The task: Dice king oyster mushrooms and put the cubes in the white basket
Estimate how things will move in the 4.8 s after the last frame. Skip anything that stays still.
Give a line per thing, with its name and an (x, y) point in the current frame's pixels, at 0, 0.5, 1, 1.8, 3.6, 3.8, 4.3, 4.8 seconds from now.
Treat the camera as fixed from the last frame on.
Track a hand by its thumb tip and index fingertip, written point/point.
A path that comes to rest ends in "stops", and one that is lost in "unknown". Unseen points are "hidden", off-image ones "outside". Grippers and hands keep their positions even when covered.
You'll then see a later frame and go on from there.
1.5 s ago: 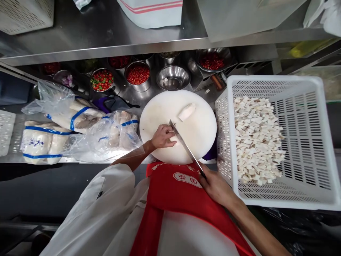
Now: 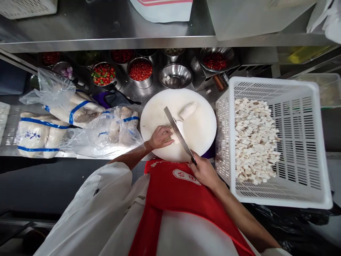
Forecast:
cleaver with black handle: (180, 135) (184, 147) (174, 134) (178, 139) (190, 147) (185, 145) (184, 144) (183, 142)
king oyster mushroom piece: (176, 134) (176, 132) (178, 131) (177, 132) hidden (163, 137) (166, 140) (168, 141)
right hand: (191, 161)/(185, 149) (198, 173)/(189, 161) (185, 158)/(179, 147) (180, 151)/(178, 145) (200, 170)/(193, 160) (194, 167)/(188, 161) (193, 165)/(188, 159) (194, 163)/(189, 159)

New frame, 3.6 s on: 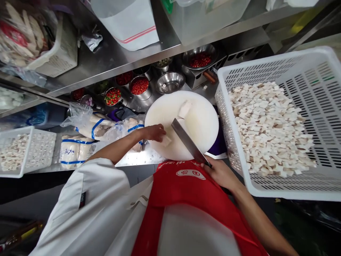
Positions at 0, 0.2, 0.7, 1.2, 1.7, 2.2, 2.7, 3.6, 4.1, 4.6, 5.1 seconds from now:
cleaver with black handle: (190, 143) (185, 142) (185, 141) (184, 140) (184, 139) (183, 139) (184, 140) (179, 143) (180, 146) (176, 141) (176, 144)
king oyster mushroom piece: hidden (166, 138) (169, 141) (171, 141) (170, 140) (170, 142) (171, 141) (174, 143) (173, 143) (174, 138) (174, 137)
right hand: (203, 163)/(195, 155) (197, 161)/(192, 157) (196, 160)/(192, 156) (197, 158)/(193, 156) (195, 158)/(193, 156) (195, 158)/(193, 155) (198, 160)/(193, 150) (196, 161)/(194, 159) (197, 164)/(193, 159) (191, 160)/(189, 154) (192, 161)/(191, 159)

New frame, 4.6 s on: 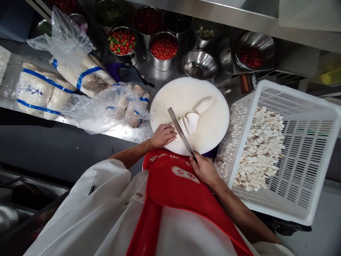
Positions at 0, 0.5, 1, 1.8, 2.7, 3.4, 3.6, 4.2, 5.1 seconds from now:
cleaver with black handle: (182, 133) (180, 136) (191, 134) (185, 158) (186, 144) (184, 142) (184, 143) (179, 141) (176, 138)
king oyster mushroom piece: (180, 129) (181, 128) (184, 123) (182, 122) (196, 119) (183, 124) stops
left hand: (175, 138)/(175, 135) (174, 137)/(173, 135) (176, 137)/(177, 134) (175, 120)/(176, 113) (194, 110)/(198, 107) (173, 138)/(172, 134) (173, 138)/(172, 134) (171, 137)/(170, 136) (169, 136)/(170, 135)
right hand: (191, 157)/(189, 150) (192, 159)/(189, 156) (196, 164)/(192, 145) (206, 194)/(194, 176) (197, 173)/(189, 155) (195, 170)/(191, 161) (194, 171)/(190, 163) (191, 166)/(187, 159) (187, 161)/(184, 155)

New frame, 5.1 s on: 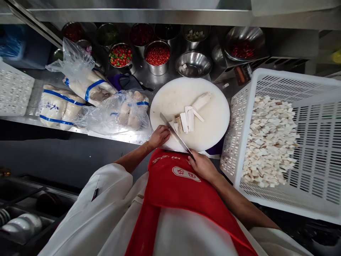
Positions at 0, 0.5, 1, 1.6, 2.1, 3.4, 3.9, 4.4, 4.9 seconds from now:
cleaver with black handle: (177, 136) (185, 129) (180, 148) (194, 183) (195, 135) (190, 127) (188, 122) (187, 114) (181, 111)
king oyster mushroom piece: (182, 122) (192, 120) (189, 121) (182, 127) (178, 118) (177, 118) stops
left hand: (170, 135)/(171, 134) (176, 127)/(179, 126) (186, 124)/(193, 121) (174, 132)/(189, 126) (182, 123)/(178, 107) (174, 124)/(177, 118) stops
right hand: (190, 157)/(187, 153) (198, 164)/(191, 149) (190, 186)/(182, 169) (184, 217)/(188, 201) (195, 167)/(197, 151) (189, 151)/(189, 147) (188, 149)/(189, 145) (185, 141)/(186, 137) (182, 136)/(183, 133)

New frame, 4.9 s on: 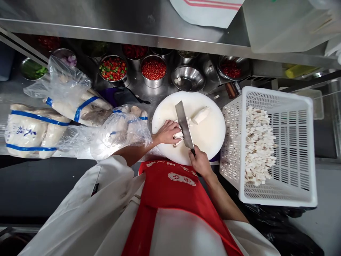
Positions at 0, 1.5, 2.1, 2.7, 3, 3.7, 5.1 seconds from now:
cleaver with black handle: (185, 126) (180, 132) (185, 141) (184, 136) (181, 141) (179, 134) (225, 158)
king oyster mushroom piece: (179, 132) (181, 128) (184, 129) (180, 129) (181, 129) (181, 129) (201, 133)
left hand: (180, 139)/(178, 133) (176, 140)/(176, 137) (176, 140)/(175, 139) (170, 138)/(171, 137) (171, 137)/(171, 137) (168, 142)/(170, 143) (206, 114)/(200, 107)
right hand: (190, 152)/(189, 147) (189, 157)/(186, 152) (197, 170)/(192, 163) (193, 163)/(189, 157) (193, 167)/(189, 163) (189, 162)/(185, 158) (235, 190)/(228, 184)

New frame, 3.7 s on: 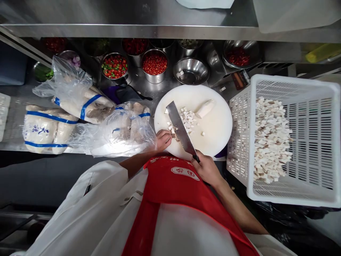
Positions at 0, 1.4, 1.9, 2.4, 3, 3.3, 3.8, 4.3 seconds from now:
cleaver with black handle: (181, 129) (231, 153) (189, 128) (199, 125) (217, 147) (205, 147) (192, 140) (178, 126)
king oyster mushroom piece: (183, 123) (203, 126) (203, 126) (203, 126) (193, 111) (195, 116) stops
king oyster mushroom piece: (205, 109) (208, 106) (181, 99) (175, 136) (177, 133) (178, 133) (179, 135) (179, 137)
left hand: (171, 138)/(172, 138) (211, 107)/(204, 100) (189, 108)/(183, 88) (179, 138)/(182, 130) (193, 97)/(187, 93) (181, 125)/(179, 121) (182, 139)/(179, 134) (181, 139)/(180, 136)
right hand: (192, 157)/(189, 153) (242, 186)/(234, 179) (204, 148)/(194, 142) (218, 153)/(210, 140) (237, 181)/(226, 165) (223, 181)/(215, 163) (211, 167)/(201, 157) (191, 148)/(187, 145)

